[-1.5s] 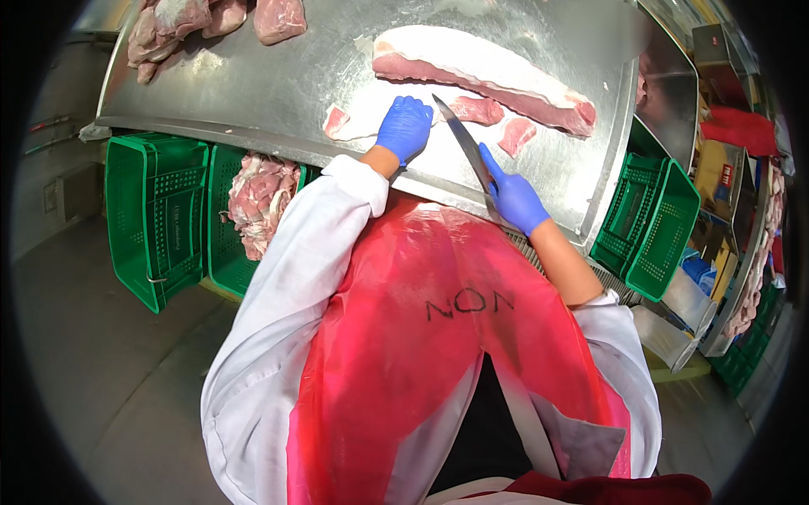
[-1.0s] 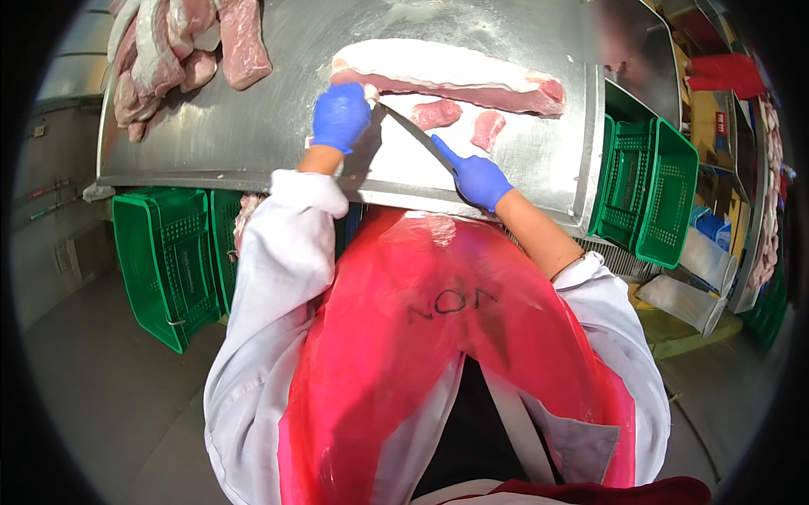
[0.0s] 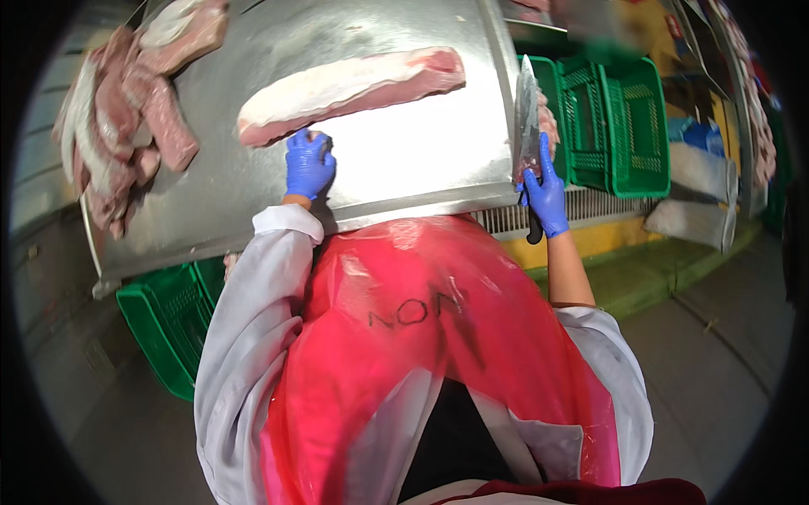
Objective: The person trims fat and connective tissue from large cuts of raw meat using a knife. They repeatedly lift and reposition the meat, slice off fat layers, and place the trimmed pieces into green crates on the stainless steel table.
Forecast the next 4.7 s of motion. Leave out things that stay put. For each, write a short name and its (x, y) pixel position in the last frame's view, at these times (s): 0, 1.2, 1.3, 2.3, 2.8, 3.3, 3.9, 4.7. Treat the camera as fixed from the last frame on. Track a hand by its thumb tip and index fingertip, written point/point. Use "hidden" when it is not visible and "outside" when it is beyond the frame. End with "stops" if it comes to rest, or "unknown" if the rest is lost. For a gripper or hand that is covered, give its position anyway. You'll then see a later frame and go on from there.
large black-handled knife: (527, 141) (454, 91) (453, 92) (381, 96) (371, 184) (358, 109) (350, 177) (362, 199)
long pork loin: (351, 90) (368, 109) (372, 108) (351, 104) (333, 82) (341, 92) (303, 65) (288, 72)
left hand: (327, 156)/(327, 141) (393, 55)/(380, 35) (403, 57)/(389, 34) (363, 72)/(359, 43) (347, 55)/(340, 29) (343, 88)/(341, 59) (288, 84)/(292, 61) (278, 85)/(273, 65)
right hand: (528, 173)/(544, 136) (448, 104)/(470, 76) (447, 104)/(469, 76) (374, 102)/(395, 73) (375, 219)/(388, 181) (358, 123)/(375, 90) (360, 217)/(366, 172) (392, 227)/(375, 188)

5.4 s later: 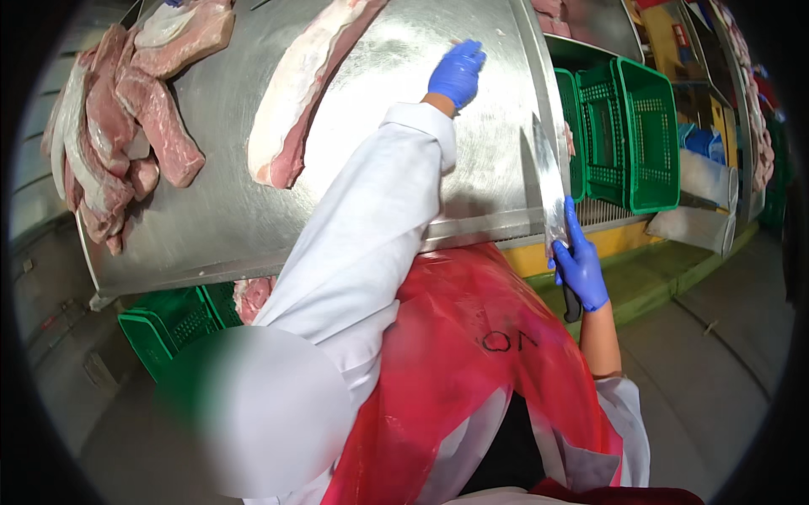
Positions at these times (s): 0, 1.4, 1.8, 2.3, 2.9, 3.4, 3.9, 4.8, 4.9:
large black-handled knife: (554, 215) (564, 193) (583, 242) (535, 145) (479, 128) (451, 87) (421, 107) (394, 103) (387, 105)
long pork loin: (303, 78) (306, 54) (341, 46) (338, 94) (329, 99) (322, 97) (330, 100) (344, 104) (344, 104)
long fat layer with pink streak: hidden hidden hidden hidden hidden (437, 49) (427, 35) (402, 67) (401, 66)
left hand: (478, 69)/(480, 58) (388, 4)/outside outside/(374, 0) (446, 71)/(444, 62) (443, 63)/(425, 64) (435, 51)/(426, 54) (444, 35)/(433, 42) (476, 53)/(471, 54) (475, 50)/(469, 50)
right hand: (559, 247)/(569, 200) (565, 231)/(579, 186) (572, 275)/(595, 242) (529, 146)/(544, 108) (472, 143)/(476, 97) (449, 112)/(453, 72) (427, 128)/(434, 86) (385, 109)/(394, 78) (383, 118)/(391, 81)

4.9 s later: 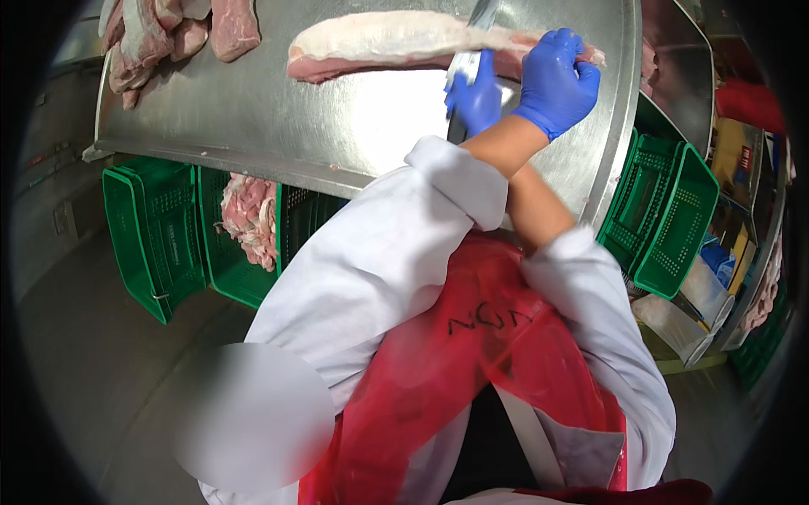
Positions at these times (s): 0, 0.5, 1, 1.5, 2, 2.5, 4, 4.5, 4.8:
large black-handled knife: (465, 68) (428, 106) (412, 54) (358, 95) (346, 53) (295, 105) (470, 182) (407, 137) (429, 152)
long fat layer with pink streak: (506, 38) (473, 39) (467, 26) (460, 28) (446, 8) outside (470, 161) (508, 166) (500, 167)
left hand: (583, 59)/(578, 56) (592, 47)/(584, 50) (616, 58)/(607, 50) (631, 64)/(620, 50) (604, 40)/(576, 19) outside (381, 162)/(376, 149) (402, 151)/(396, 148) (377, 133)/(360, 126)
right hand: (456, 79)/(479, 49) (418, 116)/(437, 83) (394, 59)/(415, 30) (368, 84)/(386, 49) (354, 62)/(370, 27) (344, 79)/(355, 40) (511, 224)/(489, 180) (447, 165)/(416, 135) (476, 178)/(438, 146)

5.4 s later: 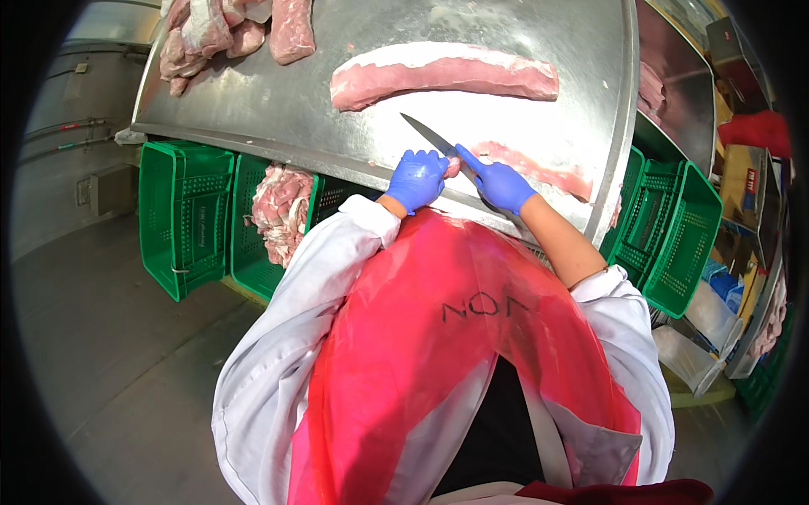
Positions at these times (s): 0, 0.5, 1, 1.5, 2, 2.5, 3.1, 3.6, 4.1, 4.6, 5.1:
large black-handled knife: (453, 154) (469, 166) (579, 181) (695, 165) (653, 180) (556, 83) (542, 94) (588, 118) (565, 79) (536, 88) (538, 93)
long pork loin: (442, 72) (442, 72) (442, 72) (442, 72) (466, 75) (458, 78) (457, 92) (484, 93) stops
long fat layer with pink streak: (521, 170) (521, 170) (521, 170) (649, 142) hidden hidden hidden hidden hidden hidden hidden
small pink meat trimming: (450, 167) (423, 141) (257, 166) hidden hidden hidden hidden hidden hidden hidden hidden
left hand: (440, 178)/(441, 166) (413, 142)/(402, 142) (256, 171)/(252, 173) (338, 62)/(323, 53) (410, 73)/(397, 45) (421, 96)/(406, 69) (427, 112)/(412, 84) (536, 64)/(519, 51) (529, 55)/(513, 48) (516, 50)/(506, 49) (517, 43)/(506, 39)
right hand: (479, 175)/(460, 147) (504, 191)/(473, 157) (570, 204)/(593, 177) (703, 160)/(722, 143) (643, 203)/(667, 180) (557, 107)/(569, 78) (541, 119)/(552, 92) (581, 135)/(603, 113) (557, 96)/(578, 73) (542, 101)/(542, 71) (543, 106)/(539, 73)

